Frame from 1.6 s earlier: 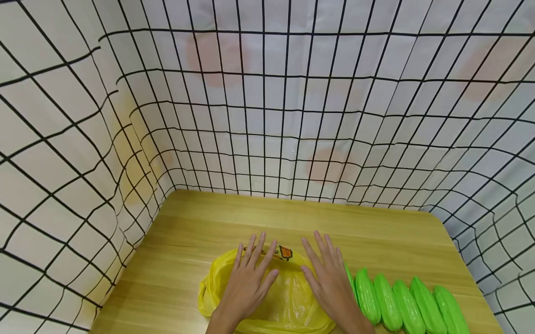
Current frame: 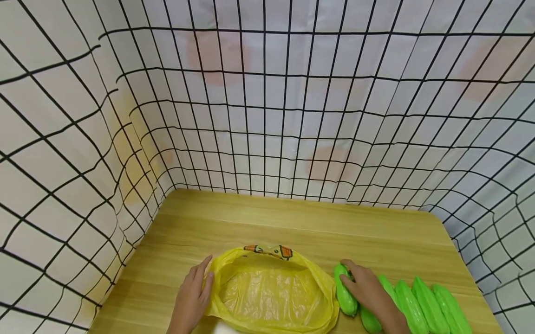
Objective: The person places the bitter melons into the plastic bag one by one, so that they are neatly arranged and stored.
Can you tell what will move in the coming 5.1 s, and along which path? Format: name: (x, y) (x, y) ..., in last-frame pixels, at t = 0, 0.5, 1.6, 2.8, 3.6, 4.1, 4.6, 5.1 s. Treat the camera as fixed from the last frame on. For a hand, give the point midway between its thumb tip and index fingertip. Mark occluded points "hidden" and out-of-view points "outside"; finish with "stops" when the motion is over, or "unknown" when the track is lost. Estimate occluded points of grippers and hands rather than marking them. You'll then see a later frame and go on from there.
green bitter melon: (344, 289) (343, 289) (346, 276) (349, 272) (340, 269) (330, 271) (319, 271) (310, 272)
right hand: (343, 268) (340, 267) (346, 254) (350, 250) (340, 245) (331, 246) (319, 248) (309, 249)

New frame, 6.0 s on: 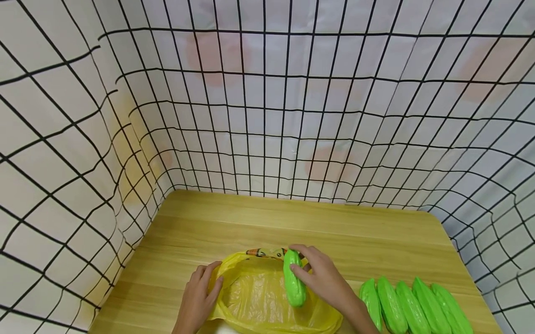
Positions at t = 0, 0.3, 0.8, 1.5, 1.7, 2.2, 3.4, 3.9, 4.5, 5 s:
green bitter melon: (294, 278) (293, 279) (288, 279) (279, 278) (277, 276) (269, 281) (247, 298) (245, 298) (239, 298) (236, 297)
right hand: (291, 255) (289, 256) (286, 256) (277, 254) (274, 253) (266, 258) (243, 276) stops

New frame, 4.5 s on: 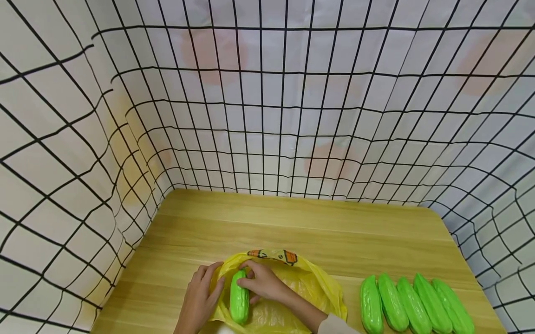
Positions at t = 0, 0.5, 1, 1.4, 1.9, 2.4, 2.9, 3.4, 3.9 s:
right hand: (241, 275) (240, 274) (240, 271) (241, 270) (246, 273) (251, 278) (270, 263) (304, 250) (336, 255)

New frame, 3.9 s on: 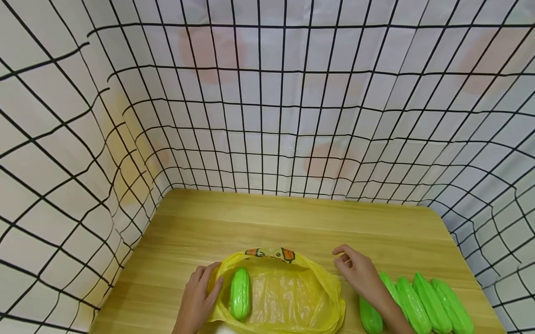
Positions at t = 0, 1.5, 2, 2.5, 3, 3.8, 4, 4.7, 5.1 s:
green bitter melon: (370, 311) (370, 306) (370, 307) (362, 308) (363, 308) (363, 307) (363, 306) (359, 301) (357, 298)
right hand: (336, 255) (370, 273) (362, 277) (356, 280) (353, 283) (353, 284) (353, 282) (352, 276) (351, 272)

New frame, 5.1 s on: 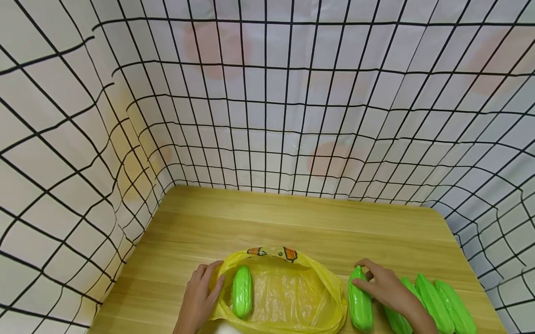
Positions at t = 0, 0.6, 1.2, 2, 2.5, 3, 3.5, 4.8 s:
green bitter melon: (360, 299) (359, 295) (355, 294) (351, 288) (345, 281) (334, 277) (322, 274) (290, 276)
right hand: (354, 272) (353, 269) (349, 269) (346, 262) (339, 255) (329, 251) (317, 248) (286, 250)

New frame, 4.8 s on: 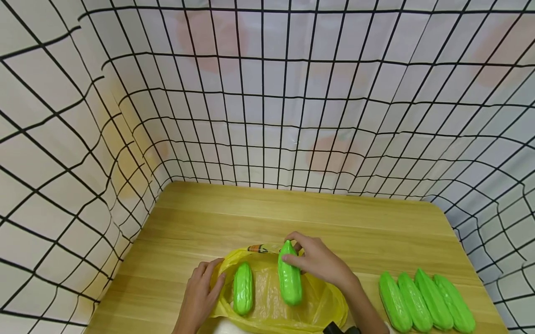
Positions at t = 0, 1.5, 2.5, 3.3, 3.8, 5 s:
green bitter melon: (289, 274) (261, 292) stops
right hand: (284, 248) (256, 268) (261, 261) (268, 267) (294, 254) (377, 262)

